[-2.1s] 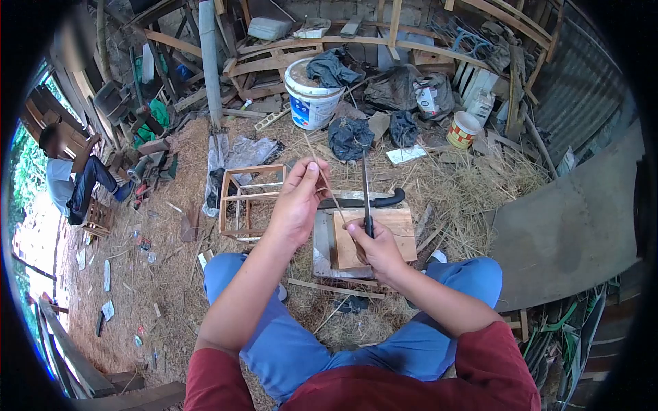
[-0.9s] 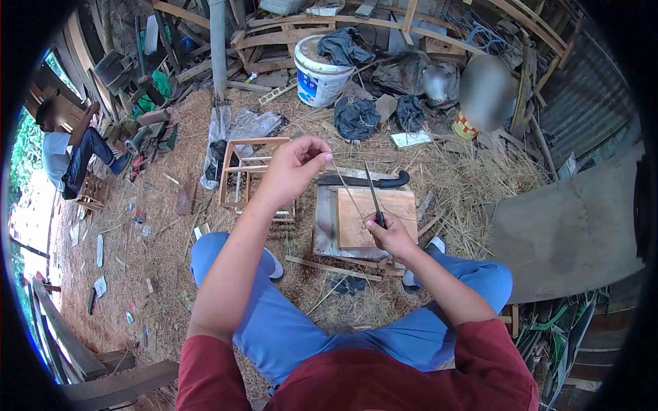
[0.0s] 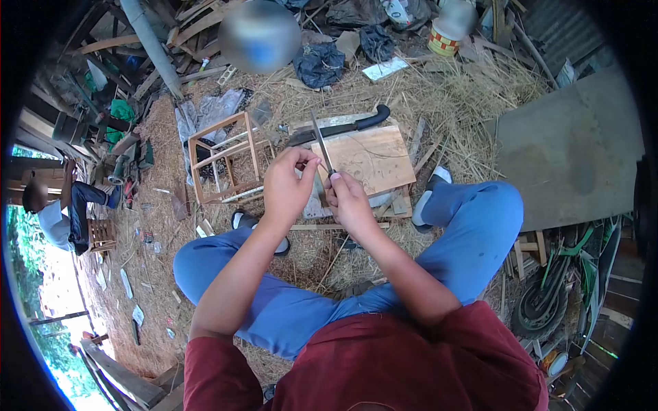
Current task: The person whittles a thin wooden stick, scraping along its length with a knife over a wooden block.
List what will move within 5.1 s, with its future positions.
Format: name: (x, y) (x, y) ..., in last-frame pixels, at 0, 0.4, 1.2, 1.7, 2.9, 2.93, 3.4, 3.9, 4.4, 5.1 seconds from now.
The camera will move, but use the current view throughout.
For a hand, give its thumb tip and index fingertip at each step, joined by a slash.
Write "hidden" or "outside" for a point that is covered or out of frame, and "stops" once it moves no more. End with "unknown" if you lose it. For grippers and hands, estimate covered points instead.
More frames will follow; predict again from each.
small black-handled knife: (325, 154) (316, 167) (313, 191) (330, 205) (341, 185) (342, 180) (342, 175) (369, 172) (337, 232) (342, 242)
thin wooden stick: (325, 172) (321, 181) (327, 176) (329, 176) (330, 174) (331, 174) (331, 192) (331, 220) (293, 171) (295, 183)
left hand: (316, 160)/(311, 160) (314, 172)/(310, 172) (315, 198)/(311, 195) (321, 202)/(318, 198) (326, 200)/(321, 197) (326, 201)/(321, 198) (324, 222)/(320, 218) (303, 231)/(306, 227) (286, 218)/(287, 213) (291, 227)/(288, 225)
right hand: (334, 175)/(326, 189) (328, 185)/(324, 200) (326, 210)/(328, 210) (333, 212)/(332, 215) (345, 198)/(337, 213) (345, 194)/(337, 209) (334, 191)/(339, 198) (365, 185)/(369, 191) (338, 239)/(346, 233) (341, 249)/(350, 243)

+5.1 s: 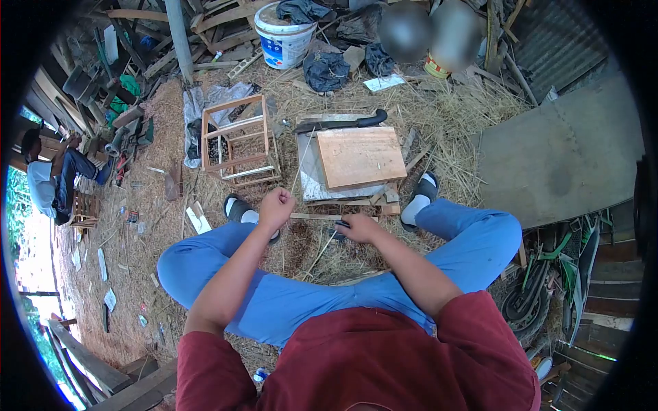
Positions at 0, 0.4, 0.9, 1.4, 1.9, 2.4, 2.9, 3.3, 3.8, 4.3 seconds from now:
small black-handled knife: (338, 222) (365, 206) (364, 170) (348, 170) (347, 172) (336, 176) (370, 132) (361, 135) (328, 179) (334, 179)
thin wooden stick: (302, 160) (308, 167) (342, 161) (341, 159) (342, 159) (340, 160) (352, 172) (351, 175) (334, 163) (341, 162)
left hand: (292, 201)/(289, 200) (303, 202)/(300, 200) (325, 185)/(324, 184) (324, 186)/(322, 186) (325, 186)/(323, 184) (323, 187)/(322, 184) (342, 186)/(341, 183) (340, 183)/(342, 186) (319, 185)/(318, 187) (323, 182)/(322, 184)
right hand: (338, 228)/(345, 225) (372, 215)/(375, 209) (371, 185)/(378, 186) (357, 185)/(363, 188) (354, 189)/(361, 190) (342, 191)/(351, 192) (359, 148)/(360, 153) (352, 153)/(353, 157) (338, 189)/(344, 193) (340, 190)/(346, 193)

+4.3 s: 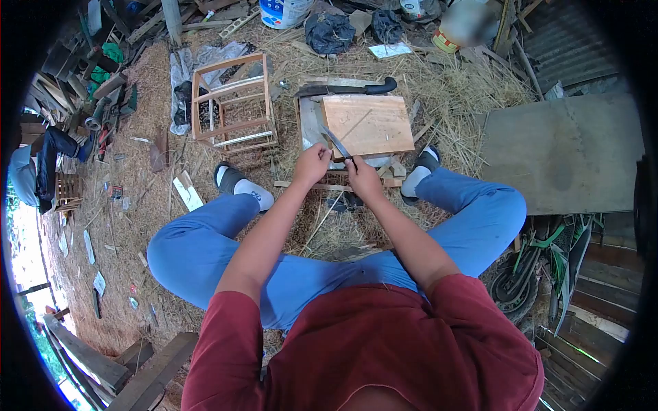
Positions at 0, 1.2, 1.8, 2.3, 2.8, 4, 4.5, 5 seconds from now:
thin wooden stick: (350, 130) (354, 131) (354, 130) (353, 131) (354, 131) (352, 134) (351, 136) (342, 149)
left hand: (329, 151)/(327, 153) (331, 150)/(327, 155) (332, 151)/(331, 154) (331, 152)/(331, 156) (331, 152)/(328, 158) (332, 153)/(328, 158) (330, 155)/(326, 158) (319, 166)/(314, 171)

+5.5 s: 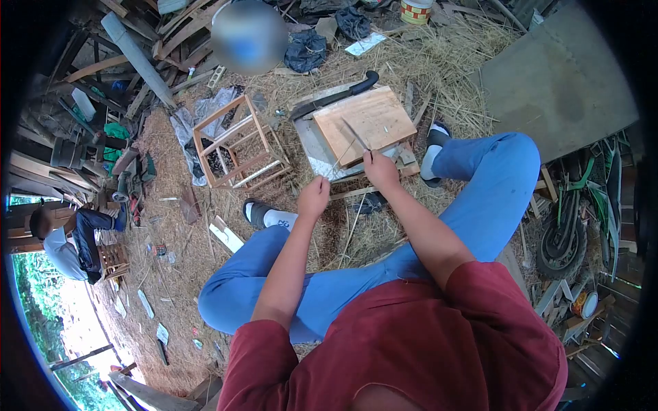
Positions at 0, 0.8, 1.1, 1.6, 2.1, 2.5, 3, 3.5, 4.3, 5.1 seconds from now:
small black-handled knife: (359, 140) (336, 159) (336, 160) (333, 161) (336, 158) (354, 146) (332, 162) (383, 138) (415, 139) (478, 108)
thin wooden stick: (340, 157) (352, 144) (352, 143) (351, 143) (352, 144) (337, 162) (345, 148) (344, 150) (355, 140) (358, 139)
left hand: (326, 179)/(323, 185) (334, 165)/(334, 167) (334, 165)/(334, 168) (334, 165)/(334, 169) (332, 167)/(334, 171) (320, 182)/(322, 187) (328, 172)/(330, 176) (328, 172)/(329, 175) (343, 159)/(339, 164) (350, 160)/(341, 166)
right hand: (366, 150)/(371, 159) (350, 168)/(360, 170) (348, 168)/(358, 171) (348, 170)/(358, 171) (350, 169)/(361, 171) (364, 157)/(374, 165) (347, 170)/(357, 172) (375, 156)/(385, 163) (395, 155)/(404, 157) (456, 117)/(459, 121)

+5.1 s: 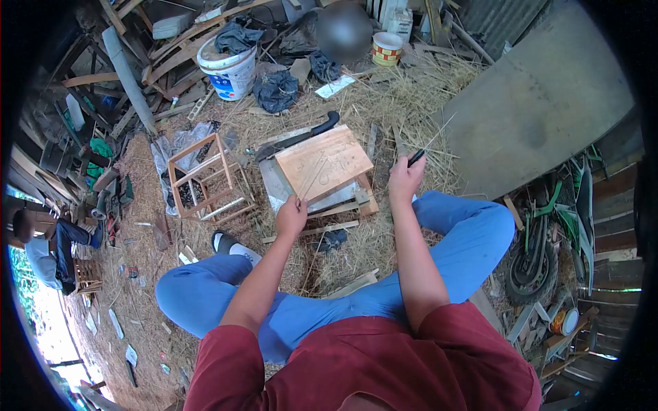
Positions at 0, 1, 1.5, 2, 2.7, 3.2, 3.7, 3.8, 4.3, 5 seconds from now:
small black-handled knife: (426, 147) (376, 141) (366, 141) (354, 158) (318, 201) (317, 201) (306, 204) (307, 203) (304, 195) (335, 142)
thin wooden stick: (314, 180) (280, 167) (271, 173) (260, 187) (290, 205) (293, 206) (293, 207) (294, 208) (294, 206) (310, 185)
flat wooden block: (324, 164) (322, 162) (317, 167) (306, 187) stops
left hand: (305, 200)/(298, 205) (297, 199)/(293, 196) (294, 200)/(289, 199) (265, 211)/(276, 214) (278, 225)/(276, 228) (282, 224)/(280, 225) (285, 230)/(279, 232) (286, 230)/(281, 232) (286, 226)/(283, 228) (298, 213)/(294, 215)
right hand: (404, 157)/(407, 160) (365, 157)/(375, 160) (349, 168)/(365, 161) (341, 174)/(354, 173) (322, 218)/(329, 219) (323, 216)/(332, 218) (315, 216)/(322, 223) (313, 216)/(322, 222) (310, 210)/(316, 217) (319, 170)/(322, 172)

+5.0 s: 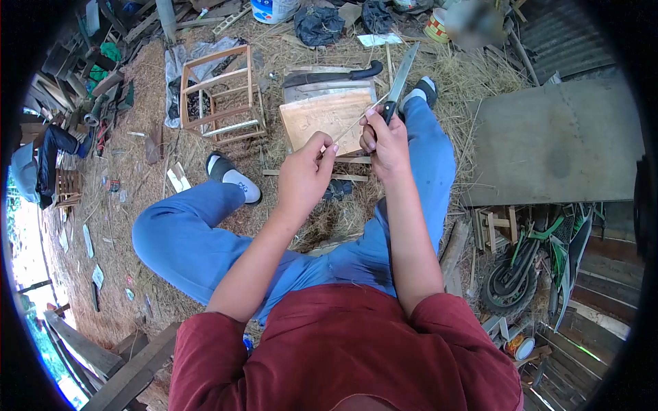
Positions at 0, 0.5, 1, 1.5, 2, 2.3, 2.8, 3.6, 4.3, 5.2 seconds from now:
small black-handled knife: (397, 87) (380, 93) (320, 142) (316, 149) (308, 157) (306, 156) (305, 157) (321, 148) (302, 162) (328, 147)
thin wooden stick: (356, 122) (341, 132) (309, 141) (310, 140) (311, 138) (314, 140) (313, 141) (303, 150) (308, 149) (309, 144)
left hand: (334, 149)/(328, 150) (323, 149)/(322, 153) (291, 163)/(290, 166) (293, 161)/(292, 161) (294, 160)/(292, 160) (296, 157)/(294, 161) (297, 157)/(296, 158) (285, 168)/(281, 171) (289, 166)/(285, 167) (290, 164)/(286, 165)
right hand: (370, 111)/(371, 114) (357, 114)/(360, 118) (328, 157)/(335, 163) (323, 162)/(333, 169) (316, 167)/(328, 173) (318, 165)/(329, 171) (314, 167)/(327, 176) (330, 157)/(340, 171) (312, 169)/(328, 178) (334, 157)/(345, 173)

